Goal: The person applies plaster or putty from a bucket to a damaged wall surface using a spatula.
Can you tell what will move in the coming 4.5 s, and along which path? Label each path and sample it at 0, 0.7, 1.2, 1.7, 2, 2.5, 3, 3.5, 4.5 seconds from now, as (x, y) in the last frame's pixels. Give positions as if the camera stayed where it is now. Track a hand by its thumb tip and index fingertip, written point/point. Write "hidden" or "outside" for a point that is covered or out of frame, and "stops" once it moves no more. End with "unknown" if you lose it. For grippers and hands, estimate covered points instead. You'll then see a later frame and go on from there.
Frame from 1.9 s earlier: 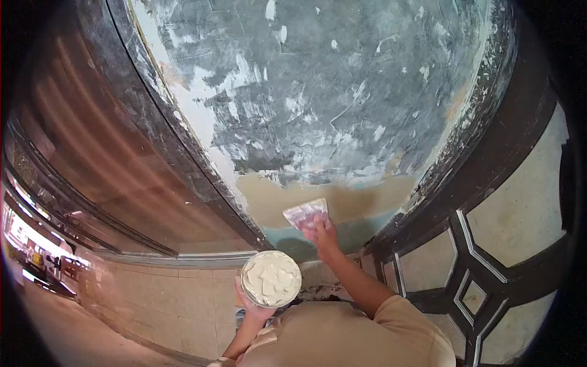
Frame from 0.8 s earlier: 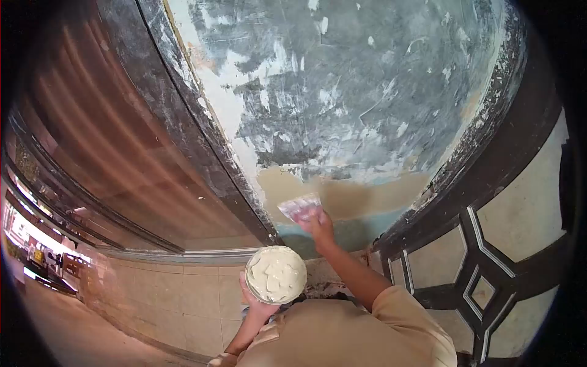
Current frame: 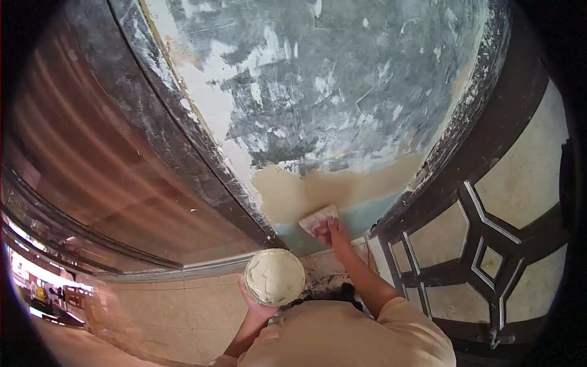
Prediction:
round tub of cream putty: (274, 277) (287, 273) (317, 268) (340, 262) (351, 257) (362, 253) (351, 250) (345, 238) (312, 249)
reddish flat putty spatula: (319, 221) (345, 222) (358, 218) (366, 220) (374, 204) (375, 200) (377, 217) (382, 222) (349, 217)
left hand: (239, 277)/(265, 261) (250, 271)/(278, 253) (280, 268)/(306, 249) (306, 262)/(328, 243) (319, 263)/(339, 242) (333, 254)/(350, 237) (322, 255)/(337, 235) (311, 249)/(330, 221) (266, 250)/(296, 224)
right hand: (331, 218)/(324, 226) (354, 216)/(348, 222) (366, 213)/(361, 218) (373, 214)/(370, 221) (382, 198)/(378, 203) (381, 197)/(385, 197) (386, 218)/(381, 212) (389, 207)/(378, 204) (351, 208)/(344, 196)

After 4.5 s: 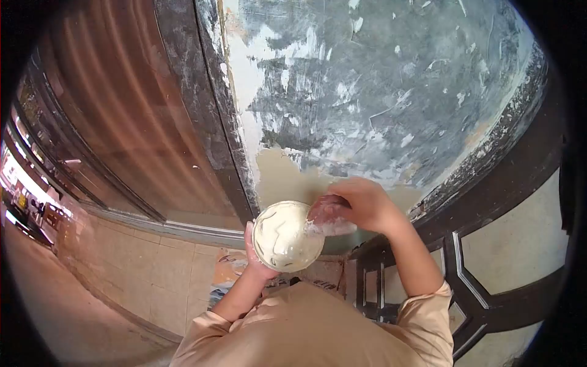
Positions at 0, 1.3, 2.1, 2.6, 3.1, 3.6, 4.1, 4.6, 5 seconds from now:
round tub of cream putty: (288, 237) hidden (291, 237) (290, 234) (296, 236) (290, 238) (276, 241) (265, 243) (254, 244)
reddish flat putty spatula: (330, 217) (352, 207) (362, 185) (374, 175) (379, 172) (352, 167) (330, 179) (305, 193) (304, 167)
right hand: (334, 209)/(332, 196) (360, 208)/(361, 206) (371, 187)/(373, 187) (382, 178)/(384, 178) (387, 179)/(387, 177) (368, 182)/(363, 174) (344, 194)/(340, 187) (317, 201)/(315, 196) (317, 183)/(313, 175)

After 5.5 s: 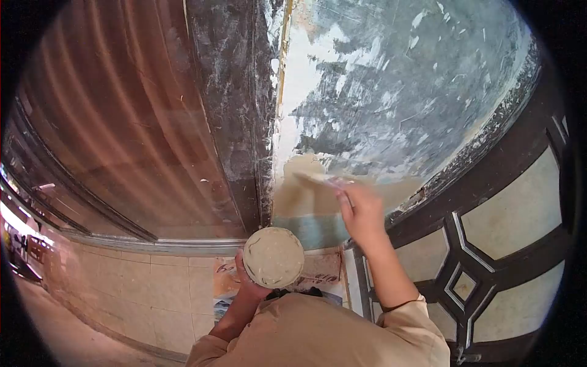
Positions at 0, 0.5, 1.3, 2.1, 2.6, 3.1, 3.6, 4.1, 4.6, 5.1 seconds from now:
round tub of cream putty: (273, 258) (263, 261) (266, 260) (307, 258) (322, 258) (336, 256) (351, 251) (361, 248) stops
reddish flat putty spatula: (324, 181) (291, 195) (311, 204) (377, 176) (358, 196) (360, 215) (444, 181) (380, 229) (358, 229) (364, 222)
left hand: (237, 250)/(269, 236) (226, 252)/(258, 238) (233, 253)/(257, 239) (274, 257)/(301, 237) (290, 250)/(314, 237) (307, 249)/(329, 237) (327, 243)/(344, 232) (339, 242)/(355, 231) (336, 246)/(349, 234) (342, 241)/(351, 232)
right hand: (342, 192)/(336, 182) (308, 202)/(305, 196) (320, 211)/(318, 208) (388, 186)/(386, 182) (364, 205)/(361, 200) (368, 221)/(366, 219) (443, 187)/(444, 180) (388, 227)/(383, 226) (365, 225)/(360, 227) (370, 222)/(364, 225)

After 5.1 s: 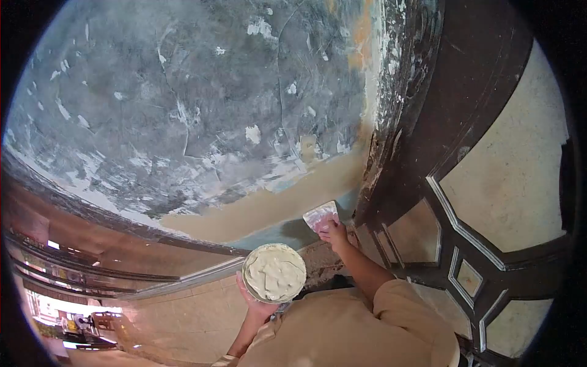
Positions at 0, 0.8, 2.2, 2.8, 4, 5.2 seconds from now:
round tub of cream putty: (274, 273) (282, 272) (192, 240) (174, 278) (154, 285) (181, 282)
reddish flat putty spatula: (322, 217) (331, 184) (310, 239) (257, 242) (122, 270) (158, 260)
left hand: (236, 275)/(261, 257) (244, 274)/(270, 255) (142, 249)/(165, 211) (140, 279)/(159, 251) (132, 282)/(145, 261) (154, 280)/(170, 259)
right hand: (327, 216)/(325, 220) (342, 180)/(338, 182) (319, 241)/(318, 231) (267, 235)/(265, 219) (146, 301)/(134, 299) (166, 261)/(151, 249)

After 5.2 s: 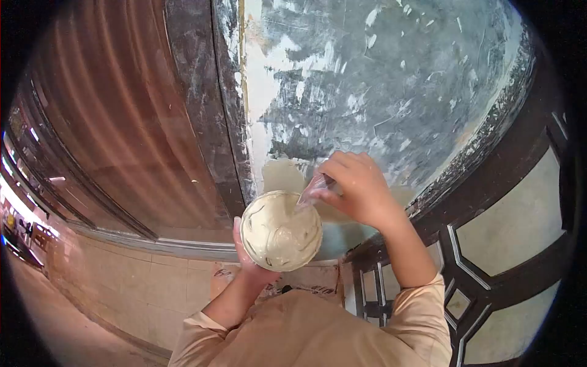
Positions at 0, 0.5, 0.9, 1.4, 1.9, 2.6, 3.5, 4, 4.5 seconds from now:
round tub of cream putty: (281, 231) (301, 242) (315, 249) (325, 246) (333, 244) (328, 244) (325, 245) (323, 246) (338, 243)
reddish flat putty spatula: (315, 191) (337, 217) (351, 223) (373, 205) (370, 207) (348, 209) (346, 207) (344, 225) (349, 219)
right hand: (321, 196)/(323, 175) (355, 218)/(354, 213) (356, 229)/(355, 222) (377, 203)/(385, 205) (375, 207)/(381, 207) (354, 209)/(352, 210) (353, 207)/(348, 210) (354, 220)/(347, 226) (360, 218)/(355, 219)

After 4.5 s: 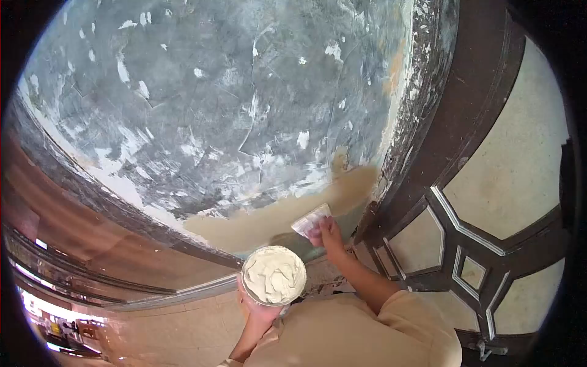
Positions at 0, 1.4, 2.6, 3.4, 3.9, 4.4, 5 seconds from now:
round tub of cream putty: (273, 276) hidden (301, 278) (278, 281) (285, 277) (309, 274) (320, 273)
reddish flat putty spatula: (313, 224) (326, 201) (320, 217) (332, 210) (335, 199) (349, 190) (357, 205)
right hand: (321, 219)/(321, 220) (336, 201)/(333, 198) (328, 214)/(326, 213) (339, 206)/(338, 208) (342, 200)/(342, 197) (357, 190)/(356, 190) (361, 202)/(359, 203)

